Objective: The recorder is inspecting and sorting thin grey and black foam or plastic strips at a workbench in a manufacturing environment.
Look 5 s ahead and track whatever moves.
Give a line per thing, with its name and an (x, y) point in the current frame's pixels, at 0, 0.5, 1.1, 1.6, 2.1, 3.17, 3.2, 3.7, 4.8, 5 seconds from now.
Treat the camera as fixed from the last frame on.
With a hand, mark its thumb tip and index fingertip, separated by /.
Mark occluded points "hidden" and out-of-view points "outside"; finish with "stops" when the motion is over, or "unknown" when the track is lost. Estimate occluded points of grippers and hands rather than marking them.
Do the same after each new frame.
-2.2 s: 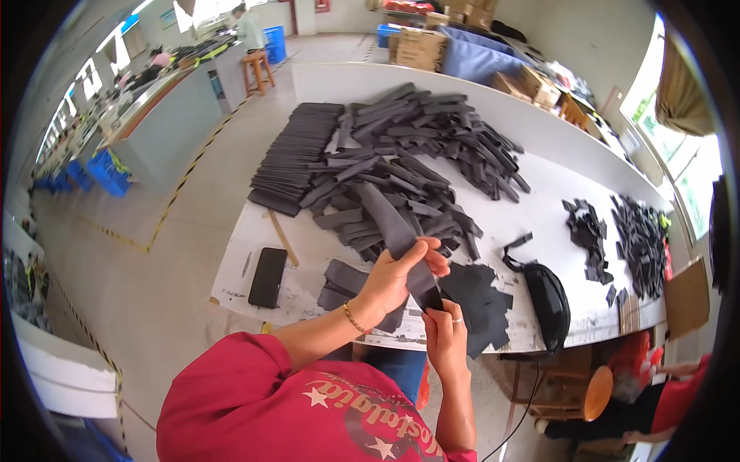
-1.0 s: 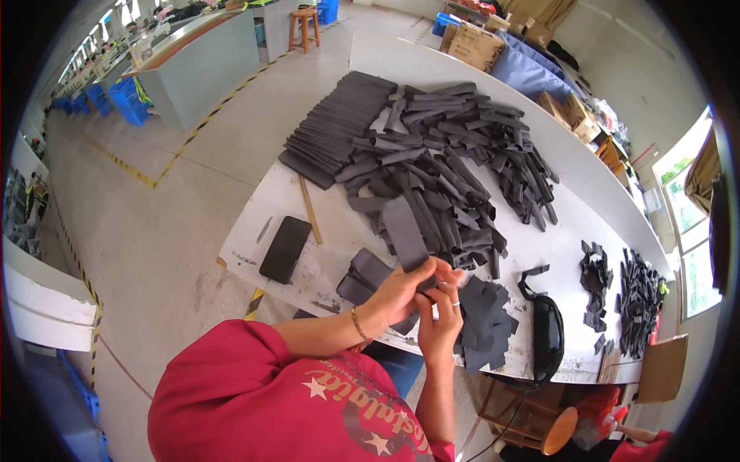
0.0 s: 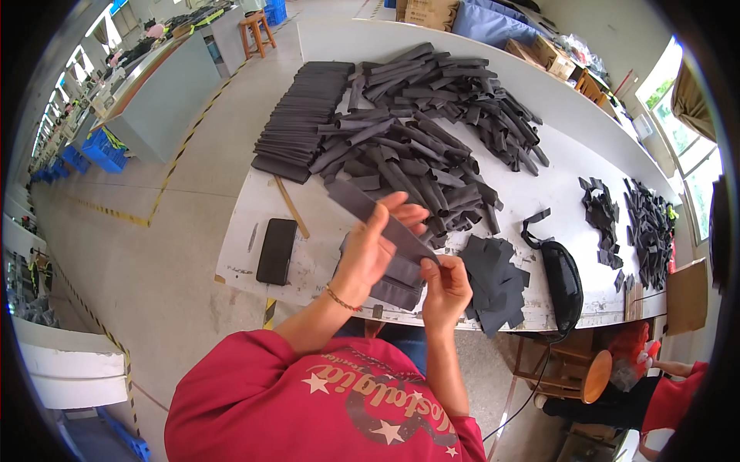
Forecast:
grey fabric sleeve: (383, 224) (387, 259) (392, 265) hidden hidden hidden hidden hidden hidden hidden
grey fabric sleeve: hidden hidden hidden (409, 212) (467, 231) (433, 251) (429, 245) (350, 196) (446, 220) (450, 226)
left hand: (378, 205)/(400, 201) (363, 240)/(352, 237) (409, 193)/(409, 198) (406, 222)/(407, 217) (454, 237)/(453, 226) (431, 249)/(439, 259) (423, 238)/(433, 250) (346, 193)/(357, 192) (450, 207)/(462, 202) (457, 239)/(466, 220)
right hand: (427, 259)/(432, 261) (424, 275)/(427, 282) (484, 271)/(486, 270) (425, 245)/(448, 239) (494, 276)/(500, 266) (629, 298)/(631, 291) (645, 307)/(645, 302) (662, 351)/(671, 364) outside outside

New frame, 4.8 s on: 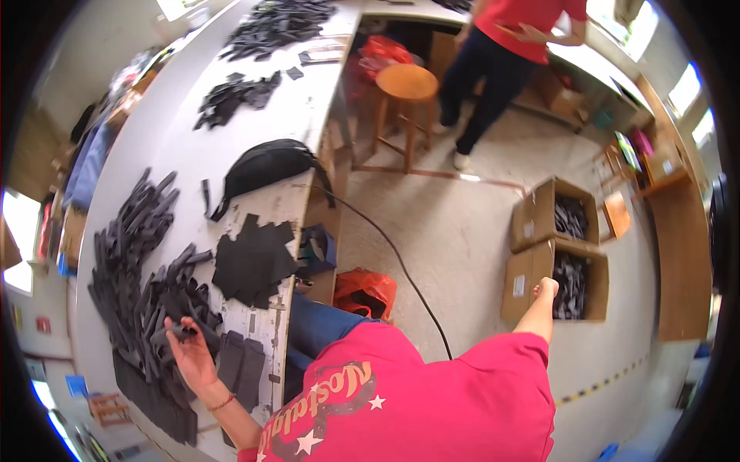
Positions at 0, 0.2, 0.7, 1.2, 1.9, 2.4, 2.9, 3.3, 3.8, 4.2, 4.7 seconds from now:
grey fabric sleeve: (182, 331) (182, 335) (193, 392) (198, 379) (194, 368) (198, 361) (189, 376) (192, 369) (182, 389) (191, 380) (199, 381)
black flat insert strip: hidden hidden hidden (225, 274) (217, 340) (205, 347) (200, 350) (199, 351) (208, 362) (220, 361) (219, 363)
left hand: (168, 333)/(168, 315) (186, 333)/(178, 316) (189, 389)/(184, 381) (189, 380)/(185, 372) (186, 368)/(182, 357) (191, 364)/(186, 351) (186, 370)/(176, 360) (186, 372)/(180, 356) (178, 371)/(173, 356) (181, 372)/(184, 359) (188, 373)/(190, 357)
right hand: (545, 281)/(542, 281) (517, 175)/(516, 170) (244, 283)/(239, 277) (236, 264)/(226, 263) (230, 346)/(209, 333) (216, 338)/(203, 338) (213, 344)/(191, 342) (211, 339)/(194, 343) (218, 364)/(193, 356) (227, 361)/(212, 357) (228, 364)/(220, 361)

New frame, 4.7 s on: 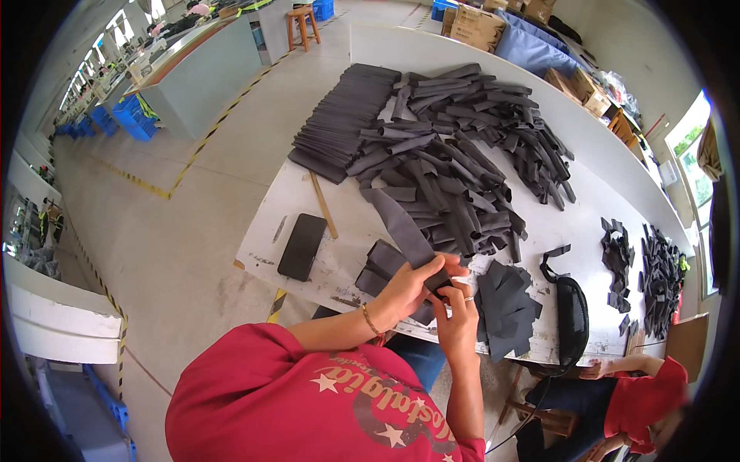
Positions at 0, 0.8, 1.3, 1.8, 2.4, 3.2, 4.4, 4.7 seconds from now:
grey fabric sleeve: (407, 234) (407, 246) (404, 241) (412, 243) (418, 262) (414, 274) hidden hidden
grey fabric sleeve: hidden hidden hidden hidden hidden (403, 183) (436, 269) (445, 289)
left hand: (439, 250)/(455, 256) (425, 248)/(445, 253) (423, 241)/(446, 243) (423, 234)/(449, 232) (399, 226)/(405, 227) (428, 187)/(425, 194) (431, 247)/(447, 235) (440, 289)/(446, 301)
right hand: (436, 298)/(445, 293) (440, 295)/(448, 296) (435, 287)/(444, 282) (456, 276)/(456, 275) (460, 279)/(456, 279) (488, 294)/(493, 290) (484, 271)/(488, 267) (489, 270)/(491, 265)

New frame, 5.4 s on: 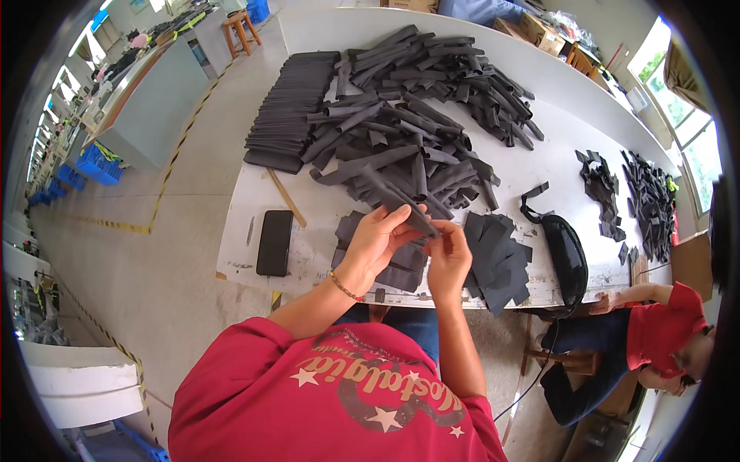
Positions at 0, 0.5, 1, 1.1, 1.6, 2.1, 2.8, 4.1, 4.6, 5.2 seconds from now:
grey fabric sleeve: (400, 202) (396, 207) (382, 204) (386, 206) (381, 203) (362, 199) (364, 197) (381, 202) (378, 193) (365, 183)
black flat insert strip: hidden hidden hidden hidden hidden hidden (484, 236) (422, 233) (424, 230) (419, 244)
left hand: (403, 203)/(413, 203) (405, 208)/(410, 212) (390, 195)/(398, 202) (394, 199)/(403, 207) (388, 198)/(392, 200) (373, 198)/(381, 193) (374, 194)/(384, 193) (393, 199)/(400, 202) (390, 193)/(395, 194) (405, 207)/(405, 201)
right hand: (436, 231)/(436, 224) (425, 227)/(439, 220) (430, 234)/(435, 231) (422, 232)/(429, 228) (401, 251)/(407, 248) (460, 245)/(468, 242) (472, 253)/(483, 241) (439, 247)/(437, 232) (439, 246)/(438, 226) (414, 249)/(425, 228)

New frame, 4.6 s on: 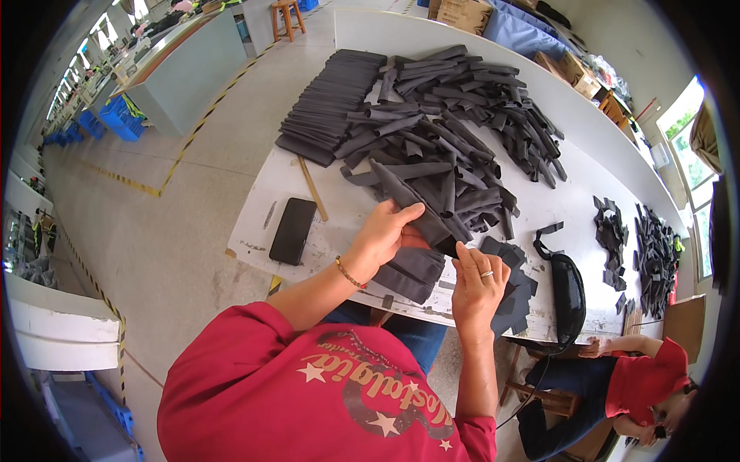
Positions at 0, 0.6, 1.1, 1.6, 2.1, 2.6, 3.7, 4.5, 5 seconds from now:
grey fabric sleeve: (408, 202) (401, 190) (389, 204) (393, 207) (394, 216) (392, 218) (400, 231) (406, 254) (406, 254)
black flat insert strip: (447, 246) (440, 259) (426, 264) (424, 256) hidden hidden hidden hidden hidden
left hand: (421, 204)/(424, 206) (436, 221)/(435, 215) (429, 217)/(442, 230) (428, 223)/(434, 231) (408, 212)/(428, 221) (408, 219)/(430, 233) (371, 194)/(381, 191) (376, 237)/(367, 229) (442, 194)/(443, 200)
right hand: (458, 264)/(462, 244) (434, 262)/(450, 244) (418, 262)/(429, 249) (421, 266)/(430, 258) (431, 266)/(436, 264) (424, 264)/(430, 260) (447, 258)/(456, 257) (437, 284)/(447, 289) (498, 264)/(506, 269)

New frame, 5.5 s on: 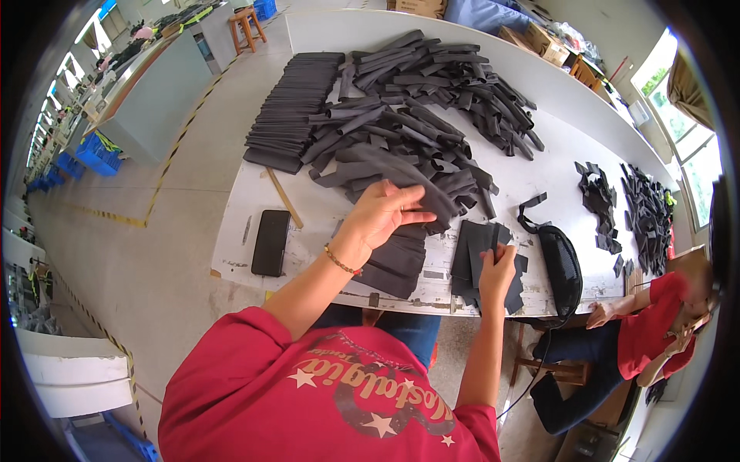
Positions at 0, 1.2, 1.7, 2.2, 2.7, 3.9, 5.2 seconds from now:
grey fabric sleeve: (399, 177) (389, 197) (371, 183) (361, 195) (370, 207) (367, 214) (383, 237)
black flat insert strip: (490, 243) (423, 229) (422, 243) (416, 256) hidden hidden hidden
left hand: (415, 187)/(422, 190) (392, 193)/(400, 191) (410, 210)/(413, 191) (391, 202)/(408, 205) (383, 198)/(403, 194) (386, 212)/(409, 214) (350, 204)/(357, 203)
right hand: (486, 250)/(493, 254) (437, 245)/(439, 229) (413, 248)/(431, 219) (407, 260)/(416, 253) (412, 261)/(419, 260) (406, 262)/(415, 261) (434, 247)/(435, 250)

